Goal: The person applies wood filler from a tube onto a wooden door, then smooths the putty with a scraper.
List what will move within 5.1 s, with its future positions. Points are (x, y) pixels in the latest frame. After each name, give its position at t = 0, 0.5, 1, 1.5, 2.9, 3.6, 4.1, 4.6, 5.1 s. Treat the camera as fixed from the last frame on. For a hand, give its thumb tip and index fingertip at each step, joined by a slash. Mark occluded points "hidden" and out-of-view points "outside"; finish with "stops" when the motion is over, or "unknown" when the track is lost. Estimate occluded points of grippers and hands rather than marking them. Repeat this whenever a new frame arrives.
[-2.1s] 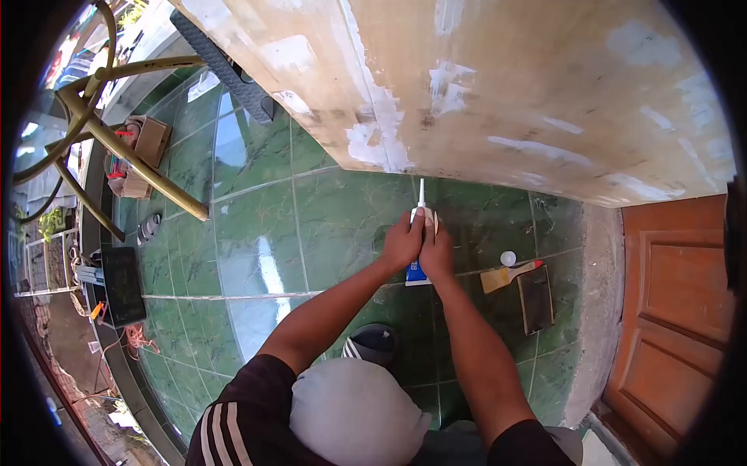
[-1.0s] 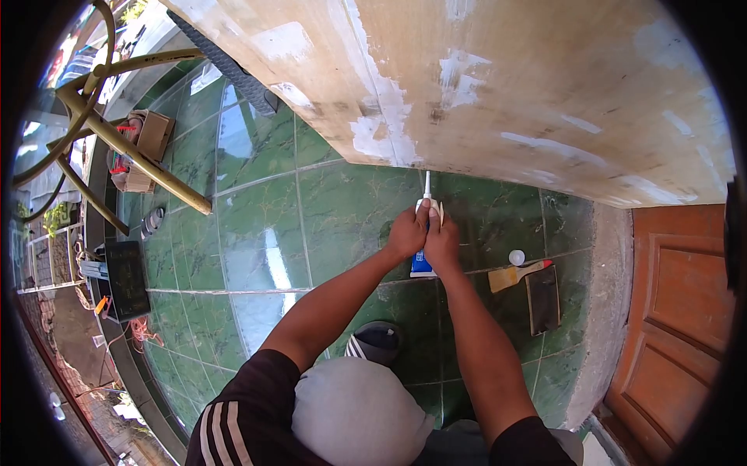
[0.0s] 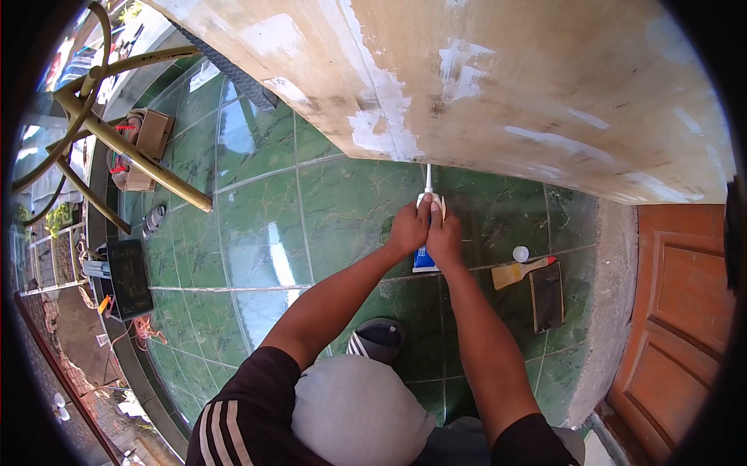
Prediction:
blue and white filler tube: (427, 231) (428, 228) (429, 227) (428, 225) (388, 264) (392, 274) stops
yellow plastic scraper: (444, 209) (444, 207) (445, 204) (446, 202) (457, 216) (428, 179) (427, 180) (428, 182) (428, 176)
large patched plywood door panel: (487, 73) (487, 73) (487, 73) (487, 73) (487, 73) (476, 25) (475, 28) stops
left hand: (428, 195)/(428, 210) (427, 193)/(429, 206) (428, 190)/(430, 204) (427, 187)/(429, 202) (407, 257)/(389, 251) (353, 120)/(340, 103) stops
right hand: (435, 203)/(429, 208) (435, 201)/(429, 203) (436, 198)/(430, 201) (436, 195)/(429, 198) (456, 219)/(454, 210) (427, 178)/(429, 165) (428, 179)/(429, 164) (428, 180)/(429, 166) (427, 173)/(428, 162)

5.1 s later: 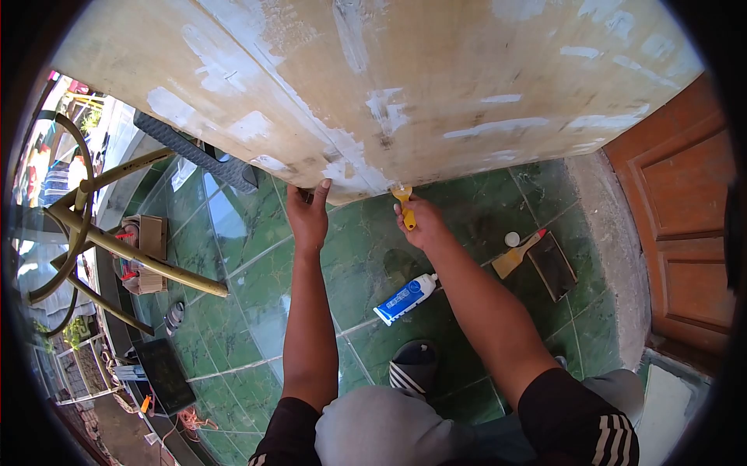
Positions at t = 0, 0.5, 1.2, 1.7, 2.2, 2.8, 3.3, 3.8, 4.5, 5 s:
yellow plastic scraper: (405, 204) (404, 203) (404, 208) (402, 203) (403, 199) (410, 210) (403, 201) (411, 210) (401, 184) (446, 264)
large patched plywood door panel: (393, 70) (394, 65) (396, 77) (393, 80) (396, 75) (397, 89) (391, 92) (393, 107) (388, 66) outside
right hand: (404, 202)/(401, 192) (403, 197)/(400, 187) (402, 208)/(400, 195) (401, 202)/(400, 191) (402, 193)/(398, 182) (409, 207)/(405, 196) (403, 196)/(400, 188) (410, 207)/(406, 197) (404, 179)/(399, 163) (447, 257)/(436, 248)

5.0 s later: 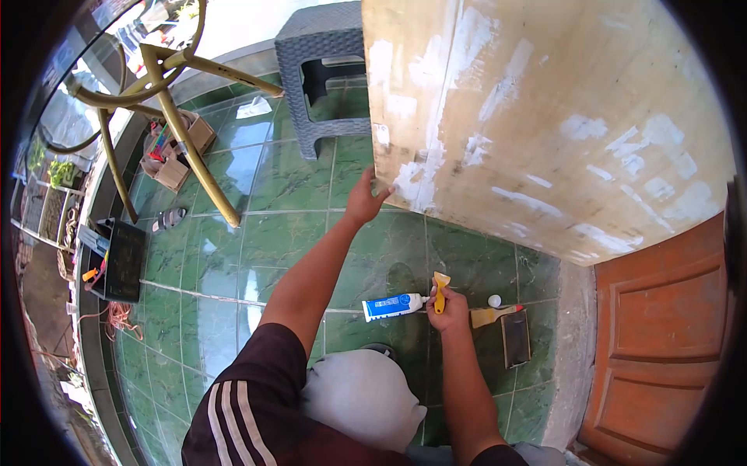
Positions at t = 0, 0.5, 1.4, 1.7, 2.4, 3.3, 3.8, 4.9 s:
yellow plastic scraper: (440, 291) (458, 275) (459, 277) (436, 254) (433, 229) (448, 241) (431, 230) (452, 204)
left hand: (393, 188)/(377, 168) (369, 272)/(371, 268) (395, 283)/(398, 278) (378, 207)/(368, 188) (384, 209)/(375, 181) (386, 210)/(375, 183) unknown
right hand: (444, 286)/(438, 276) (463, 270)/(457, 259) (462, 272)/(459, 263) (438, 249)/(436, 240) (434, 226)/(432, 219) (446, 241)/(446, 235) (430, 227)/(430, 219) (453, 204)/(450, 189)

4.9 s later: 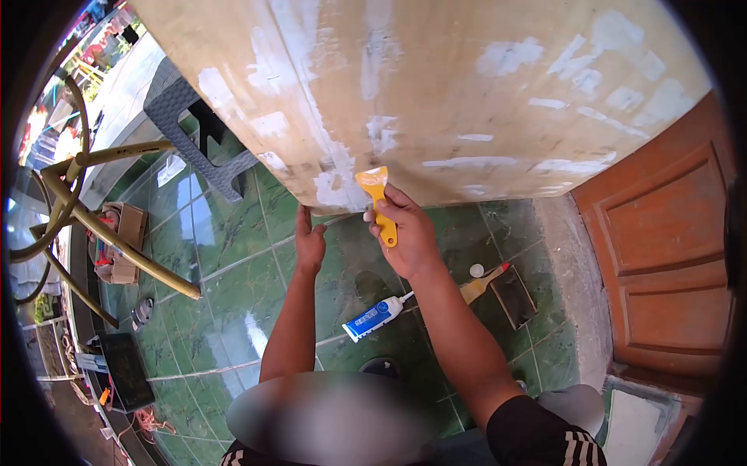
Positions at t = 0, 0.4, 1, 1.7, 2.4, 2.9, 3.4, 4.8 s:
yellow plastic scraper: (381, 204) (476, 219) (589, 242) (652, 229) (684, 214) (672, 193) (683, 187) hidden
large patched plywood door panel: (409, 70) (409, 70) (409, 70) (409, 70) (409, 70) outside outside outside
left hand: (323, 227)/(302, 201) (305, 243)/(301, 222) (398, 225)/(410, 217) (468, 289)/(478, 266) (323, 263)/(312, 236) (201, 119)/(159, 106) (221, 88)/(184, 64) (192, 95)/(193, 90)
right hand: (381, 203)/(372, 186) (450, 308)/(430, 304) (596, 253)/(589, 236) (655, 238)/(653, 225) (687, 219)/(686, 214) (680, 198)/(676, 186) (692, 191)/(686, 176) unknown

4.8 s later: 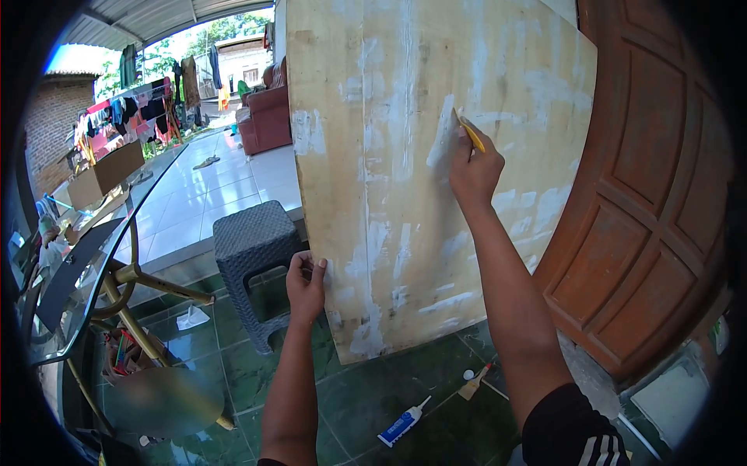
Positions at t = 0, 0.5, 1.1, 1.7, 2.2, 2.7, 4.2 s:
yellow plastic scraper: (469, 130) (412, 125) (361, 150) (362, 143) (345, 161) (346, 236) (576, 395)
large patched plywood door panel: (438, 151) (438, 150) (439, 149) (441, 148) (441, 146) (443, 142) (442, 241)
paintbrush with red tip: (475, 382) (475, 382) (475, 382) (475, 382) (475, 382) (475, 382) (486, 367)
left hand: (323, 260)/(319, 258) (323, 259)/(318, 257) (323, 259)/(318, 258) (324, 260)/(318, 260) (323, 260)/(318, 260) (323, 259)/(318, 258) (485, 387)/(494, 369)
right hand: (460, 131)/(461, 123) (408, 124)/(406, 108) (367, 155)/(366, 131) (359, 152)/(355, 131) (342, 169)/(336, 151) (363, 227)/(339, 213) (571, 394)/(572, 392)

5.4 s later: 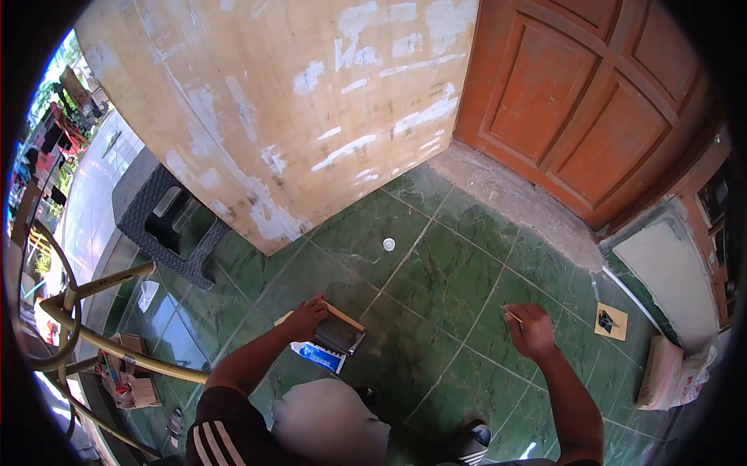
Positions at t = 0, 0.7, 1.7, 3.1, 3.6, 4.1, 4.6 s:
yellow plastic scraper: (514, 316) (541, 333) (543, 304) (383, 53) (307, 62) (367, 47) (340, 47)
large patched plywood door panel: (280, 82) (280, 82) outside outside outside outside outside
paintbrush with red tip: (300, 311) (269, 321) stops
dark sanding block with wooden frame: (337, 330) (262, 366) (262, 366) (262, 366) hidden hidden hidden
small white round cap: (389, 245) (370, 272) (279, 323) stops
left hand: (315, 333)/(326, 317) (385, 304)/(379, 279) (218, 212)/(203, 202) (147, 237)/(150, 207) (147, 240)/(150, 213) stops
right hand: (510, 318)/(509, 310) (538, 334)/(537, 328) (542, 308)/(541, 304) (368, 46)/(361, 43) (302, 58)/(320, 34) (353, 39)/(355, 29) (333, 35)/(339, 17)

